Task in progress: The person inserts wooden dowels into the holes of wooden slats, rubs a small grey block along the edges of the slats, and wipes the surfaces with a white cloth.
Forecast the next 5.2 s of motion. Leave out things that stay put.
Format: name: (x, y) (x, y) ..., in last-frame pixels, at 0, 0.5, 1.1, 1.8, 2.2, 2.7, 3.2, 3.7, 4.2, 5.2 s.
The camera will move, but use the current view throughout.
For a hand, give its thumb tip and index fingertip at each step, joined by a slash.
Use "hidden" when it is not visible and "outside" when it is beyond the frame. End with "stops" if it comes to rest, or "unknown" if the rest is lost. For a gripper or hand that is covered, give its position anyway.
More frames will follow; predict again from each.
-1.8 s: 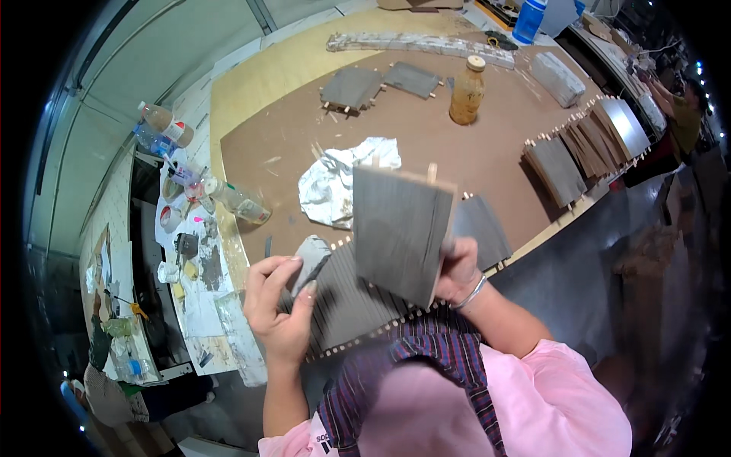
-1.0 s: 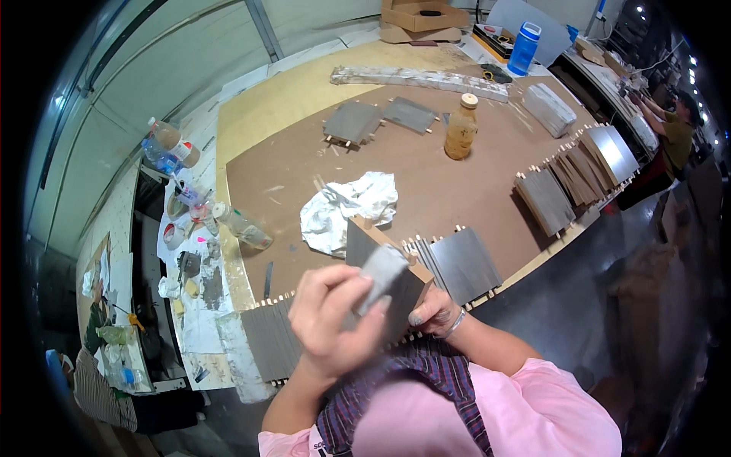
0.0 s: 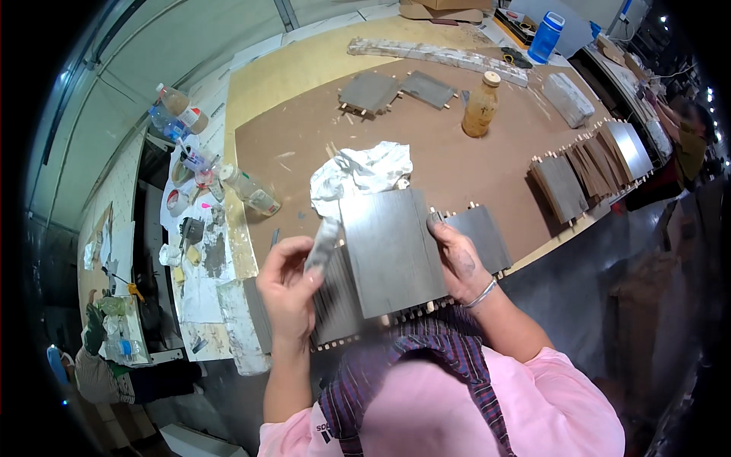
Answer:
small grey sanding block: (322, 247) (301, 223) (310, 267) (425, 254) (333, 216) (332, 226) (345, 224) (370, 224) (340, 210) (348, 289)
grey wooden slat with dowels: (393, 251) (392, 264) (404, 239) (396, 239) (401, 258) (385, 250) (391, 245) (397, 240) (403, 246) (560, 182)
left hand: (321, 269)/(308, 244) (301, 248)/(296, 225) (294, 275)/(312, 257) (413, 271)/(411, 244) (322, 223)/(326, 205) (321, 234)/(333, 211) (350, 246)/(330, 212) (368, 234)/(349, 210) (331, 232)/(325, 199) (347, 304)/(340, 277)
right hand: (431, 218)/(405, 218) (430, 224)/(404, 223) (406, 237)/(383, 243) (399, 252)/(371, 273) (395, 251)/(352, 284) (423, 237)/(383, 243) (396, 261)/(390, 246) (395, 264)/(390, 246) (425, 246)/(410, 227) (567, 162)/(564, 163)

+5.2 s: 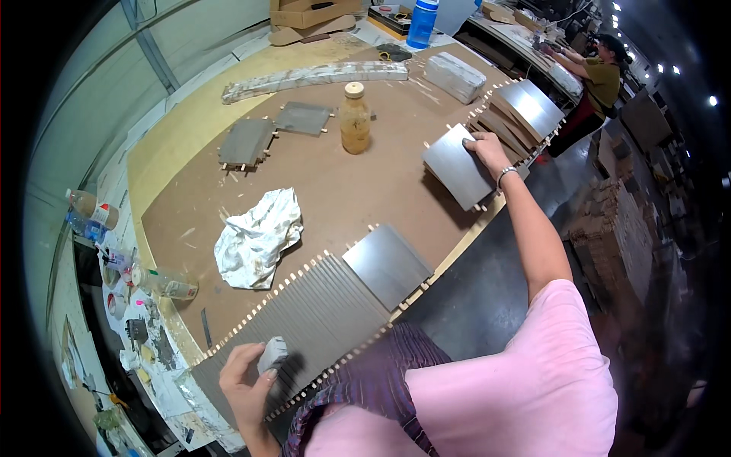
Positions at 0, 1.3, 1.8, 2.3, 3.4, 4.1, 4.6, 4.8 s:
small grey sanding block: (272, 356) (270, 328) (321, 328) (234, 285) (228, 281) (308, 331) (283, 330) (264, 333)
grey wooden slat with dowels: (387, 266) (364, 255) (287, 286) (297, 322) (314, 318) (314, 263) (322, 258) (322, 260)
left hand: (276, 372)/(261, 348) (272, 349)/(256, 315) (315, 341)/(303, 316) (240, 299)/(219, 280) (237, 297)/(219, 278) (303, 344)/(296, 324) (279, 345)/(268, 325) (264, 346)/(250, 324)
right hand: (464, 143)/(462, 145) (410, 227)/(341, 238) (327, 268)/(295, 293) (313, 289)/(272, 315) (354, 323)/(296, 307) (345, 236)/(301, 245) (364, 228)/(316, 233) (363, 228)/(317, 237)

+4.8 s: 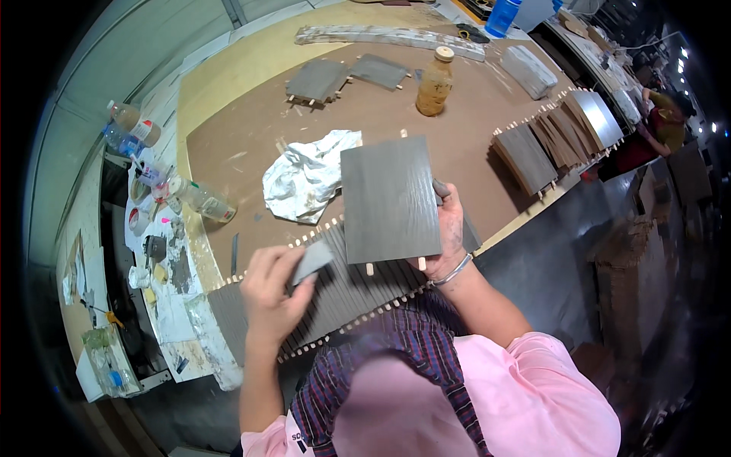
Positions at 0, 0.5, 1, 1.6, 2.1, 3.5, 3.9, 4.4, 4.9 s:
small grey sanding block: (310, 263) (335, 299) (316, 263) (327, 275) (318, 282) (332, 227) (361, 245) (357, 268) (383, 260)
grey wooden slat with dowels: (391, 200) (374, 233) (376, 246) (387, 220) (385, 206) (375, 241) (369, 193) (376, 200) (375, 202)
left hand: (304, 278)/(298, 250) (328, 313)/(321, 284) (306, 280)/(301, 248) (318, 292)/(314, 261) (318, 299)/(303, 269) (328, 254)/(324, 217) (361, 264)/(346, 230) (353, 282)/(351, 255) (369, 277)/(369, 250)
right hand: (438, 179)/(393, 176) (403, 225)/(381, 192) (406, 239)/(382, 198) (421, 215)/(403, 174) (409, 201)/(388, 187) (355, 227)/(335, 245) (408, 174)/(351, 184) (407, 181)/(348, 186) (407, 185)/(348, 191)

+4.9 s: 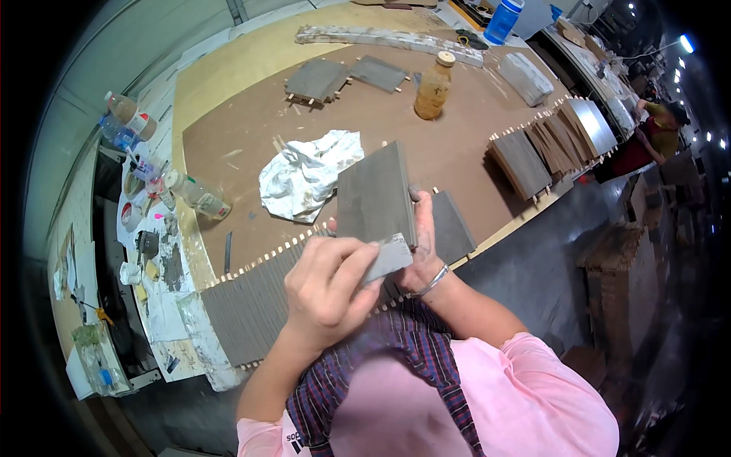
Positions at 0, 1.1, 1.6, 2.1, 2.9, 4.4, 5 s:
small grey sanding block: (385, 258) (360, 258) (390, 267) (303, 265) (370, 269) (191, 314) (191, 323)
grey wooden slat with dowels: (376, 202) (382, 194) (378, 196) (389, 196) (386, 195) (376, 243) (396, 232)
left hand: (369, 275)/(372, 248) (353, 274)/(346, 245) (373, 285)/(378, 256) (303, 279)/(291, 254) (363, 282)/(359, 255) (178, 318)/(188, 313) (234, 228)/(227, 215)
right hand: (408, 186)/(348, 189) (439, 173)/(362, 170) (432, 171)/(357, 171) (444, 171)/(368, 164) (434, 177)/(371, 176) (427, 222)/(355, 215) (448, 211)/(373, 207)

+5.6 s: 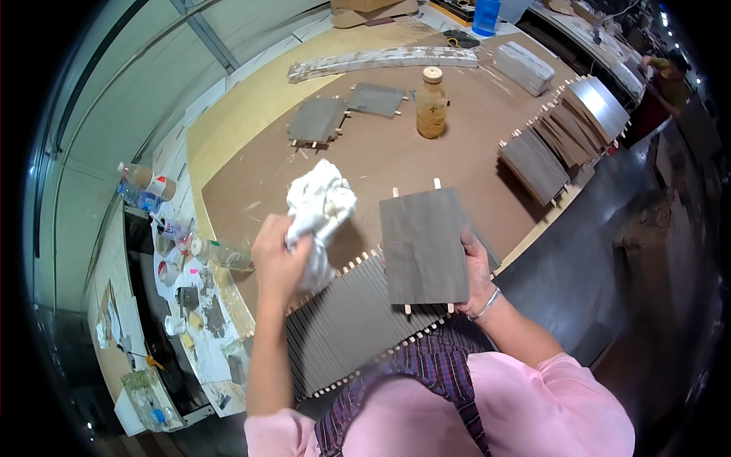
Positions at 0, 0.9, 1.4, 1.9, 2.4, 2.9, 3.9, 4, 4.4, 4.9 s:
crumpled white cloth: (318, 217) (258, 253) (362, 283) (323, 268) (377, 279) (310, 268) (390, 287) (382, 273) (401, 295) (317, 287)
grey wooden slat with dowels: (424, 247) (379, 278) (395, 227) (369, 336) (391, 265) (385, 308) (392, 310) (390, 317) (383, 302) (385, 315)
left hand: (306, 240)/(305, 222) (252, 249)/(244, 224) (334, 299)/(336, 273) (281, 262)/(280, 216) (383, 320)/(368, 300) (314, 282)/(310, 248) (397, 301)/(390, 287) (383, 285)/(378, 268) (409, 309)/(402, 297) (336, 306)/(331, 290)
right hand: (459, 224)/(413, 227) (409, 245)/(358, 258) (429, 205)/(382, 206) (365, 303)/(351, 261) (416, 250)/(368, 265) (420, 256)/(367, 272) (403, 281)/(373, 286) (397, 279)/(371, 281) (399, 278)/(377, 283) (396, 264)/(351, 296)

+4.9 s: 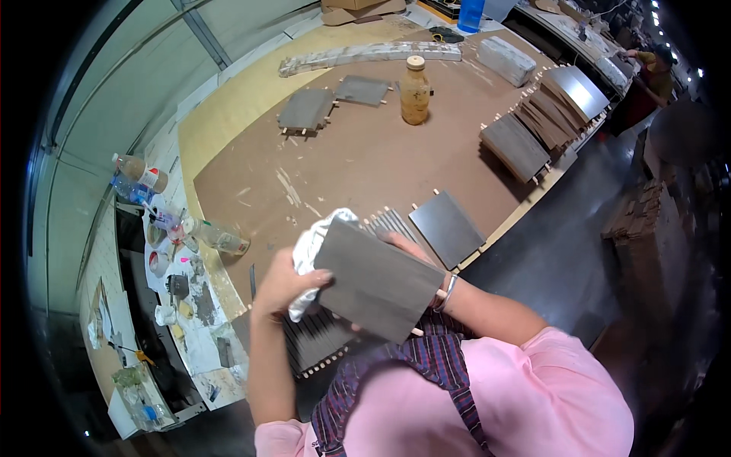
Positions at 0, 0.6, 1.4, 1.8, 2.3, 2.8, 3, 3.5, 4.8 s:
crumpled white cloth: (312, 254) (282, 280) (307, 264) (385, 223) (351, 264) stops
grey wooden slat with dowels: (377, 280) (338, 256) (408, 229) (407, 223) (453, 197) (512, 138) (512, 137) (518, 141) (523, 132)
grey wooden slat with dowels: (447, 230) (447, 230) (447, 230) (447, 230) (447, 230) (447, 230) (447, 230) (447, 230) (447, 196)
left hand: (330, 272)/(324, 259) (294, 272)/(292, 254) (281, 259)/(285, 245) (394, 253)/(425, 226) (355, 279)/(363, 266) (353, 286)/(361, 269) stops
right hand: (388, 229)/(345, 257) (419, 228)/(415, 192) (439, 205)/(379, 202) (441, 197)/(390, 199) (493, 180)/(424, 171) (496, 153)/(507, 124) (493, 147)/(502, 124) (498, 185)/(500, 176) (446, 225)/(458, 187)

